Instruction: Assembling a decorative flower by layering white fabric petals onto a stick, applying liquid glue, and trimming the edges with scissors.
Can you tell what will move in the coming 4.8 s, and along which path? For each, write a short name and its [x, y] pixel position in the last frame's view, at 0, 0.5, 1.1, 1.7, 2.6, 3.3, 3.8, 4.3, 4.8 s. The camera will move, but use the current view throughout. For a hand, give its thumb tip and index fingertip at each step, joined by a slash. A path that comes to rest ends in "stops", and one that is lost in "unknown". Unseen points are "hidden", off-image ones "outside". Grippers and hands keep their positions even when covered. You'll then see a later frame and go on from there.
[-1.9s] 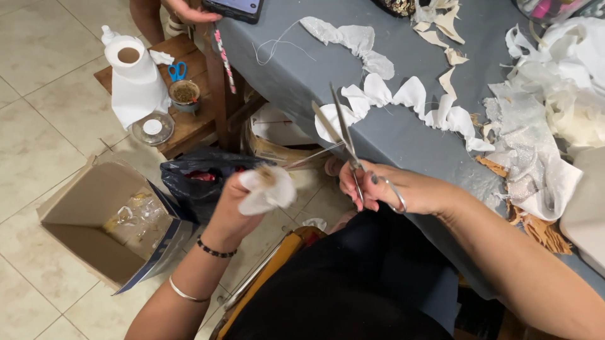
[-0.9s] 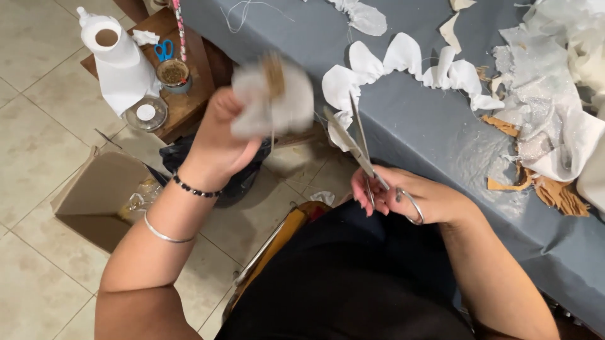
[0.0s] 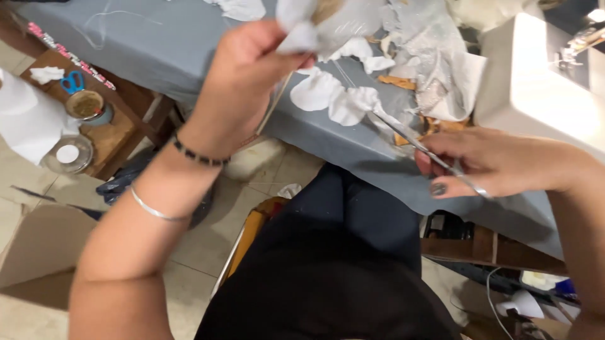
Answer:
white fabric flower on a stick: [326, 24] [273, 148] [238, 230] [265, 192] [352, 153] [327, 183] [341, 194] [335, 200] [220, 208]
large metal scissors: [421, 146] [432, 112] [470, 109] [467, 119] [399, 112] [383, 125] [360, 119] [369, 123] [441, 86]
long strip of white fabric petals: [345, 93] [339, 84] [333, 74] stops
right hand: [434, 186]/[433, 182] [407, 161]/[454, 125] [456, 151]/[489, 133] [426, 144]/[418, 137] [438, 131]/[418, 178] [414, 143]/[421, 188] [388, 142]/[401, 176] [398, 160]/[411, 176] [451, 114]/[473, 126]

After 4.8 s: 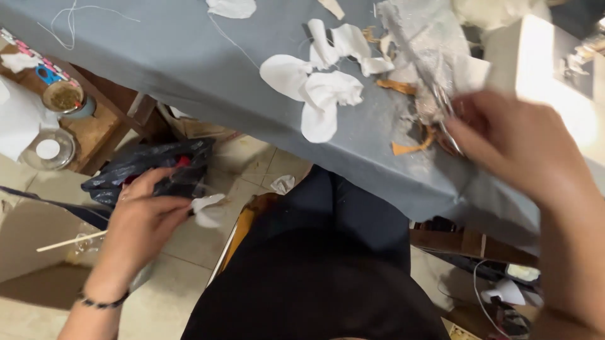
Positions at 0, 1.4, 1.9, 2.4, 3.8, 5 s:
white fabric flower on a stick: [205, 211] [182, 209] [185, 206] [201, 209] [282, 136] [422, 89]
large metal scissors: [435, 93] hidden outside stops
long strip of white fabric petals: [323, 77] [323, 77] [323, 77] [323, 77] [423, 45] [400, 153]
left hand: [191, 214]/[194, 206] [193, 211]/[200, 189] [198, 210]/[198, 201] [210, 217]/[218, 196] [289, 155]/[315, 98] [426, 139]/[449, 114]
right hand: [444, 120]/[466, 132] [471, 289]/[484, 305] [419, 254]/[417, 252] [359, 84]/[354, 69] outside [413, 167]/[420, 144]

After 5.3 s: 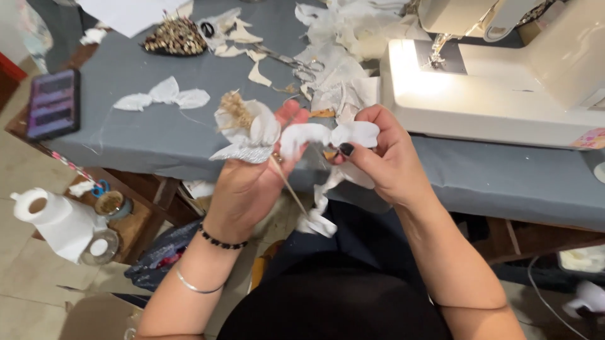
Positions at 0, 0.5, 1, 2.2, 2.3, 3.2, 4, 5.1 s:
white fabric flower on a stick: [246, 128] [266, 206] [273, 242] [357, 243] [357, 244] [348, 236] [327, 233] [233, 262]
long strip of white fabric petals: [331, 156] [409, 217] [398, 252] [381, 256] [394, 256] [401, 241] [381, 236] [343, 206]
left hand: [272, 149]/[277, 113] [270, 176]/[304, 171] [279, 248]/[285, 225] [341, 249]/[349, 243] [343, 250]/[351, 243] [338, 243]/[346, 236] [316, 237]/[327, 230] [233, 266]/[239, 262]
right hand: [347, 144]/[357, 135] [412, 218]/[429, 199] [406, 254]/[413, 241] [408, 265]/[407, 259] [427, 262]/[424, 262] [425, 259]/[420, 257] [397, 238]/[403, 229] [405, 184]/[418, 184]

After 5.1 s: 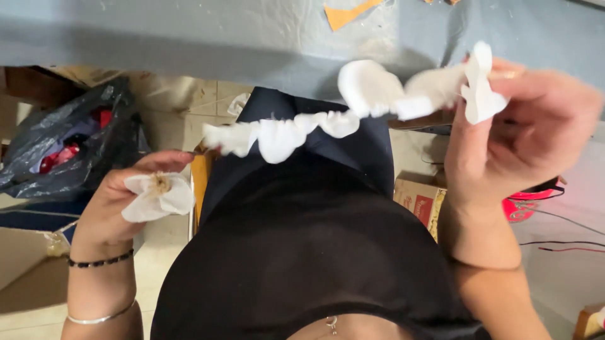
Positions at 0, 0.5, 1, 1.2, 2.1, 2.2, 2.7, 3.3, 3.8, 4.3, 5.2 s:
white fabric flower on a stick: [159, 195] [182, 192] [183, 193] [175, 196] [176, 192] [176, 193] [175, 193] [182, 193] [179, 193] [187, 187] [186, 187]
long strip of white fabric petals: [345, 118] [351, 148] [349, 148] [339, 146] [339, 139] [339, 140] [348, 147] [348, 140] [353, 142] [329, 139] [331, 140]
left hand: [161, 201]/[169, 192] [183, 206]/[190, 172] [186, 195]/[195, 171] [180, 203]/[185, 173] [182, 199]/[188, 170] [182, 199]/[188, 172] [179, 188]/[188, 172] [185, 198]/[192, 172] [181, 184]/[191, 173] [188, 192]/[195, 166] [188, 188]/[193, 167]
right hand: [470, 89]/[496, 92] [422, 153]/[433, 148] [368, 171]/[364, 158] [367, 155]/[360, 153] [373, 130]/[383, 120] [371, 138]/[375, 132] [373, 152]/[372, 135] [371, 137]/[365, 141] [400, 155]/[398, 152] [325, 152]/[342, 136] [353, 135]/[344, 135]

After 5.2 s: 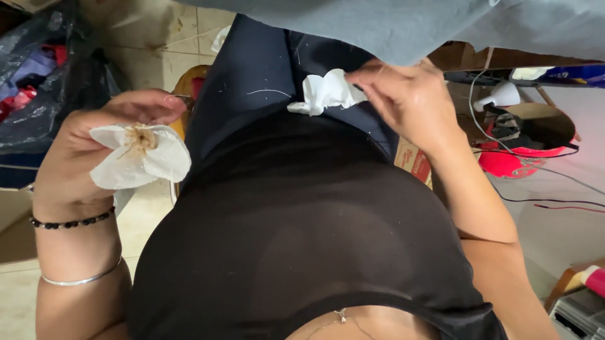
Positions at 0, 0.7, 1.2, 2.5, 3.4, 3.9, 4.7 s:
white fabric flower on a stick: [141, 154] [123, 157] [116, 174] [201, 144] [315, 81] [292, 78] [260, 65]
long strip of white fabric petals: [329, 92] [336, 112] [318, 82] [350, 86] [381, 85] [369, 86] [372, 80]
left hand: [145, 155]/[147, 129] [126, 159]/[132, 140] [118, 175]/[123, 158] [194, 147]/[217, 124] [291, 96]/[308, 80] [281, 80]/[290, 68] [245, 66]/[244, 50]
right hand: [357, 85]/[346, 86] [364, 79]/[353, 76] [445, 59]/[460, 47] [393, 109]/[390, 98] [434, 93]/[427, 81] [402, 110]/[406, 97] [447, 101]/[422, 98]

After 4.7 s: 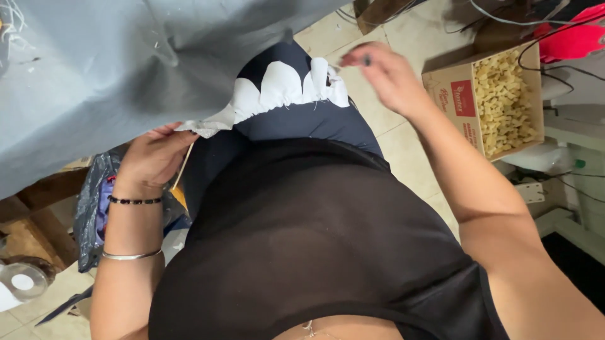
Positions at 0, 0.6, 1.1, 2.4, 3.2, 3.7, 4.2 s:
white fabric flower on a stick: [205, 126] [192, 132] [197, 133] [124, 207] [110, 218] [35, 245] [53, 221]
long strip of white fabric petals: [282, 90] [272, 88] [278, 88] [268, 93] stops
left hand: [193, 135]/[186, 124] [182, 144]/[169, 131] [192, 145]/[192, 129] [137, 213]/[143, 196] [111, 225]/[125, 190] [30, 279]/[41, 249] [70, 245]/[61, 227]
right hand: [362, 65]/[348, 71] [334, 77]/[331, 78] [369, 87]/[353, 95] [373, 81]/[374, 81] outside unknown

